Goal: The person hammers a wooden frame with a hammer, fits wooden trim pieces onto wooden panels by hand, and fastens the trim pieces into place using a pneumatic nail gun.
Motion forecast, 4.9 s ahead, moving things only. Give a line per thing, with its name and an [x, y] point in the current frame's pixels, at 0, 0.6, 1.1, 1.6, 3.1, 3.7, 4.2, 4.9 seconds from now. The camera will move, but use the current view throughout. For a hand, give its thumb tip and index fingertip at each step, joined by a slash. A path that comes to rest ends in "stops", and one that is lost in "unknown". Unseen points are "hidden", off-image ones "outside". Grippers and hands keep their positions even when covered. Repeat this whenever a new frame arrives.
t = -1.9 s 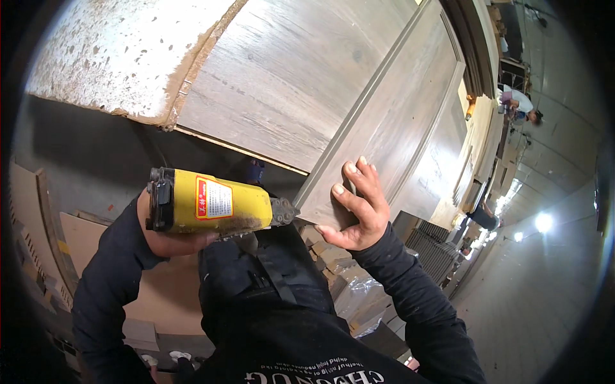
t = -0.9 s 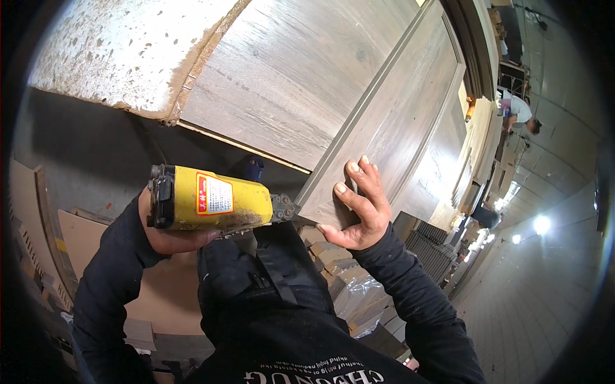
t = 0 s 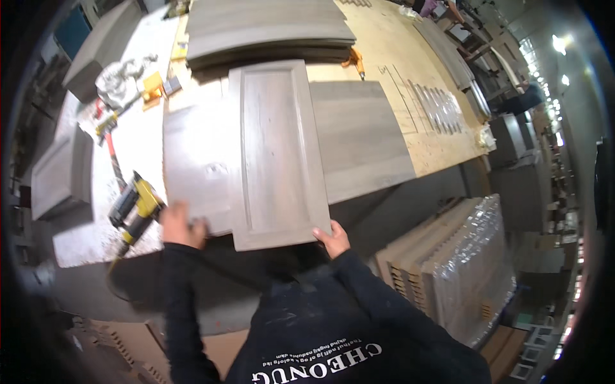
grey wooden cabinet door with trim: [277, 154] [334, 143] [297, 138] [278, 147] [275, 142] [267, 150] stops
left hand: [195, 221]/[182, 202] [233, 101]/[220, 87] [161, 110]/[165, 104] [107, 149]/[110, 141] [183, 215]/[177, 202] [171, 224]/[165, 215] [169, 216]/[170, 218] [170, 222]/[166, 220]
right hand: [316, 229]/[321, 220] [421, 191]/[422, 179] [410, 144]/[418, 125] [386, 120]/[392, 112] [366, 171]/[369, 163] [363, 171]/[366, 167] stops

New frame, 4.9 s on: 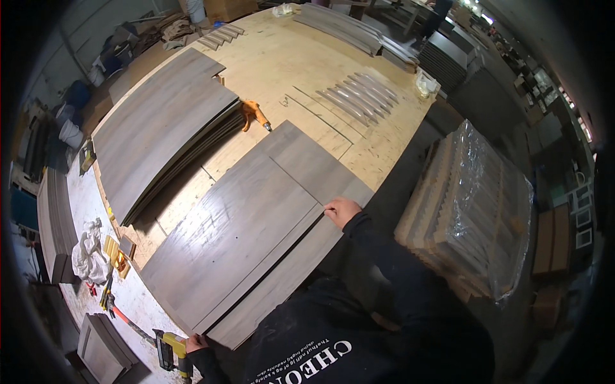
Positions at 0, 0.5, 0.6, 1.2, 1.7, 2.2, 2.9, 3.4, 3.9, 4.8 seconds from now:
grey wooden cabinet door with trim: [234, 244] [234, 239] [228, 253] [233, 246] [229, 243] [228, 246] [244, 233] [238, 232] [230, 246] [244, 240]
left hand: [202, 336]/[197, 336] [200, 332]/[197, 336] [203, 340]/[201, 344] [212, 326]/[217, 327] [212, 326]/[211, 325] [214, 323]/[213, 328] [210, 309]/[212, 310] [207, 307]/[210, 307] [207, 323]/[210, 326] [183, 309]/[185, 310]
right hand: [328, 210]/[328, 207] [328, 210]/[329, 208] [320, 210]/[316, 207] [337, 191]/[343, 193] [341, 189]/[345, 189] [343, 192]/[344, 188] [333, 204]/[338, 197] [329, 212]/[336, 204] [328, 193]/[333, 191] [306, 181]/[311, 179]

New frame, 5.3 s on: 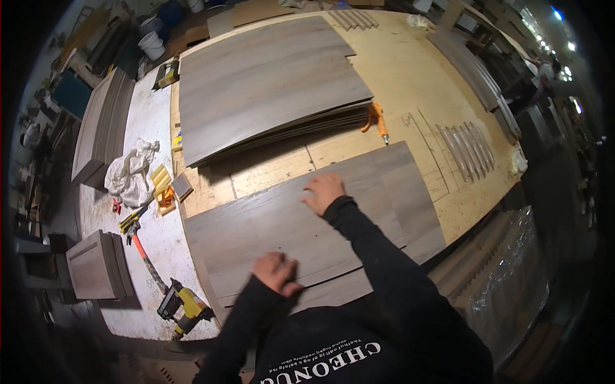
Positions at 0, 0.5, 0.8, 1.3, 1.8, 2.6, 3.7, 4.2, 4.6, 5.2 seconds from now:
yellow pneumatic nail gun: [184, 304] [184, 304] [182, 302] [192, 310] [223, 324] [213, 313] [193, 279] [185, 254] [185, 239] [214, 327]
left hand: [295, 283]/[291, 259] [313, 287]/[315, 269] [211, 311]/[197, 299] [194, 318]/[185, 304] [224, 336]/[218, 325] [214, 326]/[207, 318] [194, 290]/[191, 282] [188, 265]/[186, 255] [187, 251]/[185, 240] [219, 338]/[220, 325]
right hand: [305, 198]/[309, 188] [283, 206]/[287, 199] [286, 204]/[285, 191] [234, 241]/[229, 225] [228, 249]/[224, 229] [228, 249]/[225, 228] [230, 241]/[235, 238] [231, 245]/[239, 245] [231, 245]/[238, 246] [237, 247]/[237, 242]

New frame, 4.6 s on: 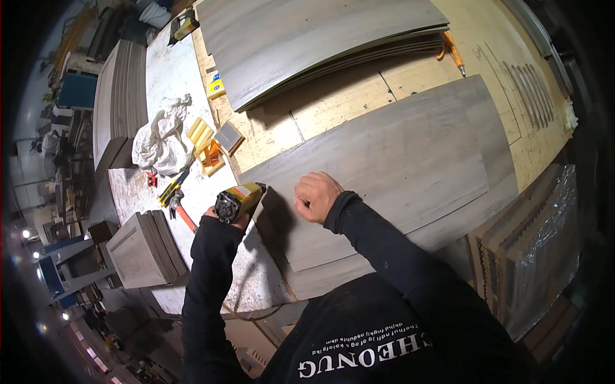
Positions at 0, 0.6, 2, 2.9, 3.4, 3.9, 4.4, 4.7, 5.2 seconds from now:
yellow pneumatic nail gun: [240, 201] [284, 295] [368, 258] [447, 212] [454, 200] [456, 193] [452, 181] [472, 196] [446, 150]
grey wooden cabinet door with trim: [384, 182] [384, 182] [381, 177] [415, 172] [420, 167] [422, 168] [424, 167] [428, 162] [435, 174]
left hand: [246, 215]/[241, 201] [292, 307]/[291, 292] [377, 271]/[367, 259] [454, 227]/[442, 217] [460, 216]/[450, 203] [463, 209]/[454, 194] [459, 199]/[450, 181] [478, 217]/[466, 190] [452, 171]/[442, 150]
right hand: [300, 198]/[310, 198] [307, 199]/[307, 193] [472, 178]/[471, 178] [466, 184]/[465, 186] [463, 184]/[463, 186] [464, 184]/[463, 186] [465, 186]/[465, 187] [467, 177]/[465, 170] [461, 170]/[461, 169]

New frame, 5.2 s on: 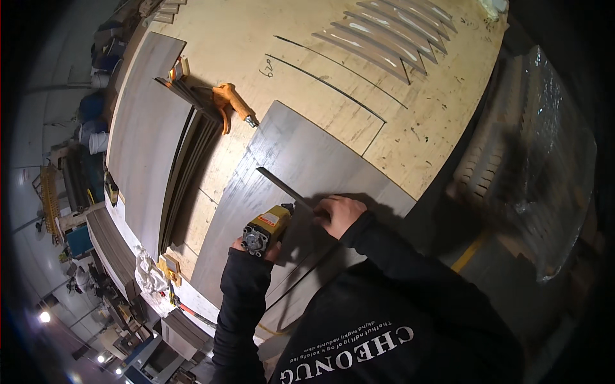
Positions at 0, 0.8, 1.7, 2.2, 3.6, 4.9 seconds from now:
yellow pneumatic nail gun: [268, 228] [226, 198] [235, 202] [217, 209] [199, 262] [200, 282]
left hand: [278, 248]/[268, 228] [243, 215]/[235, 198] [254, 216]/[244, 200] [240, 224]/[234, 213] [223, 264]/[218, 261] [224, 275]/[222, 276]
right hand: [319, 218]/[322, 211] [320, 220]/[324, 213] [322, 219]/[326, 212] [321, 219]/[325, 210] [331, 216]/[334, 205] [343, 203]/[344, 193]

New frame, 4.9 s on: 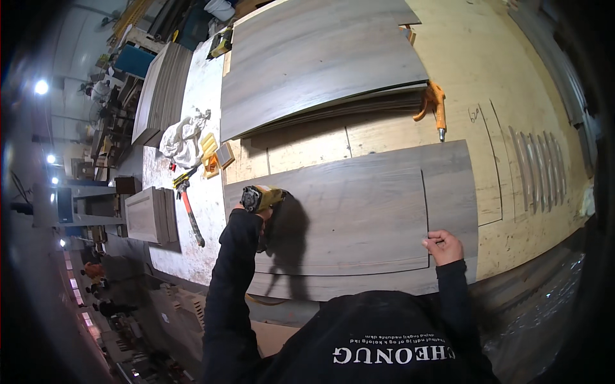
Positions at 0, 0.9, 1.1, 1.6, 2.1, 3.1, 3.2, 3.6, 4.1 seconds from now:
yellow pneumatic nail gun: [263, 199] [201, 237] [191, 242] stops
grey wooden cabinet door with trim: [338, 225] [333, 214] [342, 210] [314, 229] [299, 243] [296, 275] [297, 277] [309, 265] [312, 255]
left hand: [272, 208]/[267, 207] [217, 239]/[203, 228] [236, 235]/[226, 223] [225, 228]/[221, 225] [185, 232]/[190, 218] [187, 258]/[195, 243] [188, 261]/[196, 244] [169, 250]/[192, 235] [191, 248]/[195, 217]
right hand: [426, 241]/[431, 235] [422, 200]/[445, 189] [430, 198]/[454, 189] [439, 199]/[460, 191] [453, 228]/[452, 215] [481, 254]/[454, 234] [481, 262]/[461, 241] [459, 241]/[447, 221] [444, 221]/[428, 203]

